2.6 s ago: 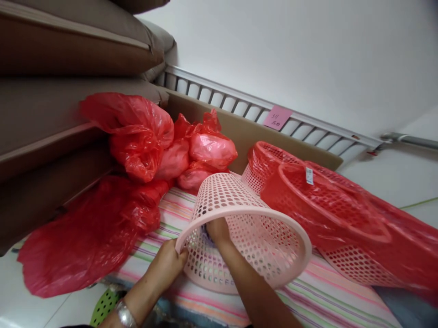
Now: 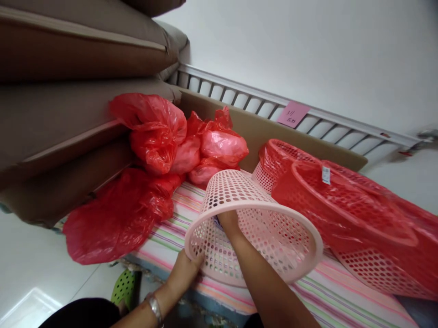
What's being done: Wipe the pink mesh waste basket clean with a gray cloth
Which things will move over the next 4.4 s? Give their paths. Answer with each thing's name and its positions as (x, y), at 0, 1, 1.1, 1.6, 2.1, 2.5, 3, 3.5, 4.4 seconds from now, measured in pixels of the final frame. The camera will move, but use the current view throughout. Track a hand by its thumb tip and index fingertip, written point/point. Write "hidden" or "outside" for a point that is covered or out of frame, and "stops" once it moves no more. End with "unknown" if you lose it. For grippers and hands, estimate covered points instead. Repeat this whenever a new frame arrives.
pink mesh waste basket: (248, 229) (247, 227) (247, 227) (253, 235) (250, 228) (250, 230) (258, 239) (256, 237) (245, 227)
gray cloth: (218, 221) (218, 220) (217, 219) (213, 272) (215, 251) (216, 238) (220, 242) hidden hidden
left hand: (204, 253)/(206, 249) (205, 248)/(204, 245) (206, 250)/(205, 247) (205, 248)/(207, 253) (201, 247)/(203, 248) (207, 253)/(211, 250) (199, 254)/(206, 253) (213, 260)/(210, 252) (201, 241)/(201, 244)
right hand: (219, 206)/(218, 198) (220, 200)/(219, 194) (220, 200)/(219, 193) (224, 282)/(215, 256) (218, 202)/(218, 197) (223, 236)/(220, 223) (227, 233)/(222, 221) (226, 208)/(226, 200) (219, 199)/(220, 192)

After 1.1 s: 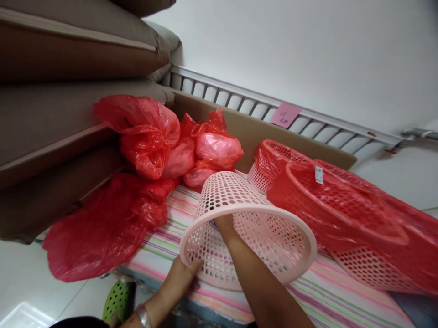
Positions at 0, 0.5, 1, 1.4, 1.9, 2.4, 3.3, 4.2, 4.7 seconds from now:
pink mesh waste basket: (244, 231) (250, 240) (246, 233) (246, 234) (254, 244) (253, 241) (241, 231) (244, 233) (245, 231)
gray cloth: (214, 223) (210, 280) (212, 257) (213, 244) (217, 247) hidden hidden (209, 258) hidden
left hand: (202, 257)/(201, 254) (201, 256)/(203, 262) (197, 255)/(199, 255) (203, 260)/(207, 257) (194, 263)/(203, 261) (209, 268)/(207, 259) (196, 249)/(196, 251) (202, 253)/(203, 257) (193, 249)/(195, 255)
right hand: (216, 203)/(215, 196) (221, 290)/(212, 263) (214, 206)/(214, 200) (220, 241)/(216, 228) (224, 238)/(219, 225) (222, 212)/(222, 203) (215, 202)/(216, 195) (219, 263)/(213, 245) (216, 205)/(215, 196)

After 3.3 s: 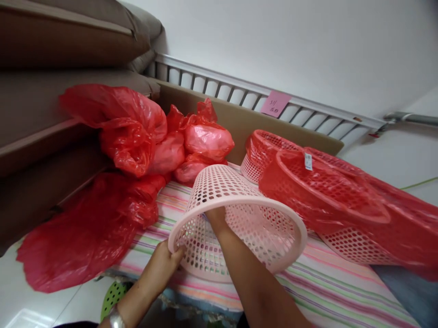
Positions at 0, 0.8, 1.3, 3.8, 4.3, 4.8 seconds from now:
pink mesh waste basket: (233, 224) (236, 226) (236, 224) (243, 230) (240, 234) (235, 229)
gray cloth: hidden (202, 253) hidden hidden (213, 297) (204, 238)
left hand: (187, 245)/(188, 247) (193, 249)/(195, 253) (184, 246)/(187, 252) (188, 268)/(193, 264) (185, 263)/(189, 263) (176, 259)/(183, 260)
right hand: (207, 196)/(208, 189) (212, 257)/(206, 239) (208, 200)/(208, 191) (210, 208)/(206, 204) (226, 303)/(212, 273) (211, 239)/(206, 224)

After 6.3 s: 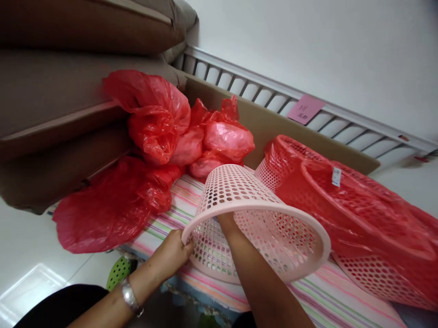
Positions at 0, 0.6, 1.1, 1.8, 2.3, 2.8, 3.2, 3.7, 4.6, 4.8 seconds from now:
pink mesh waste basket: (249, 225) (250, 232) (245, 230) (253, 239) (255, 235) (255, 238) (256, 245) (254, 237) (259, 242) (256, 238)
gray cloth: hidden (217, 276) (216, 221) (211, 277) (221, 222) (217, 239) (204, 252) (220, 223) stops
left hand: (193, 242)/(194, 249) (190, 244)/(192, 250) (190, 246)/(191, 250) (202, 253)/(200, 261) (196, 245)/(196, 254) (209, 254)/(206, 264) (194, 250)/(194, 261) (197, 247)/(197, 254) (197, 243)/(196, 255) (202, 251)/(200, 254)
right hand: (218, 197)/(217, 191) (228, 285)/(218, 259) (218, 199)/(218, 194) (224, 285)/(214, 260) (221, 201)/(222, 195) (225, 245)/(222, 230) (214, 256)/(209, 236) (223, 200)/(222, 194) (224, 204)/(221, 201) (223, 202)/(223, 199)

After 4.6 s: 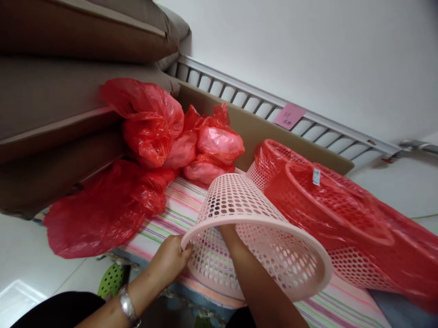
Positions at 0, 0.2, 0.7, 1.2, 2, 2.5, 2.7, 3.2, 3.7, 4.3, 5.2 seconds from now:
gray cloth: (215, 225) (215, 225) (204, 280) (205, 277) (207, 272) (216, 226) (214, 224) (204, 264) (213, 222) (201, 271) (215, 231)
left hand: (191, 242)/(190, 253) (196, 249)/(194, 253) (201, 253)/(199, 261) (195, 244)/(196, 252) (203, 252)/(202, 264) (190, 242)/(190, 250) (196, 252)/(195, 258) (199, 250)/(200, 256) (190, 241)/(191, 241) (197, 245)/(196, 253) (203, 248)/(201, 261)
right hand: (217, 205)/(214, 202) (216, 202)/(217, 200) (215, 285)/(208, 261) (219, 205)/(216, 200) (217, 275)/(211, 254) (219, 204)/(217, 200) (218, 206)/(217, 201) (214, 272)/(208, 250) (216, 203)/(215, 200) (213, 283)/(204, 257) (219, 235)/(215, 228)

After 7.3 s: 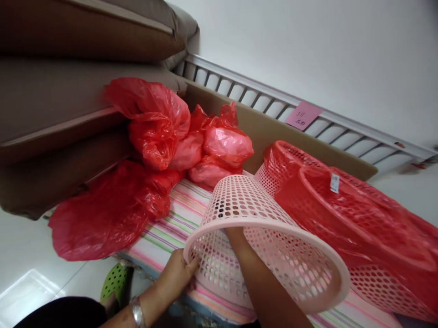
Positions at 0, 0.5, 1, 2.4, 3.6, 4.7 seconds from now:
pink mesh waste basket: (259, 245) (258, 248) (262, 252) (258, 249) (258, 252) (263, 257)
gray cloth: hidden (210, 290) hidden hidden hidden (223, 240)
left hand: (204, 252)/(201, 270) (201, 254)/(199, 267) (193, 250)/(193, 259) (198, 257)/(200, 260) (194, 259)/(196, 267) (196, 258)/(200, 265)
right hand: (225, 207)/(224, 204) (223, 300)/(213, 271) unknown

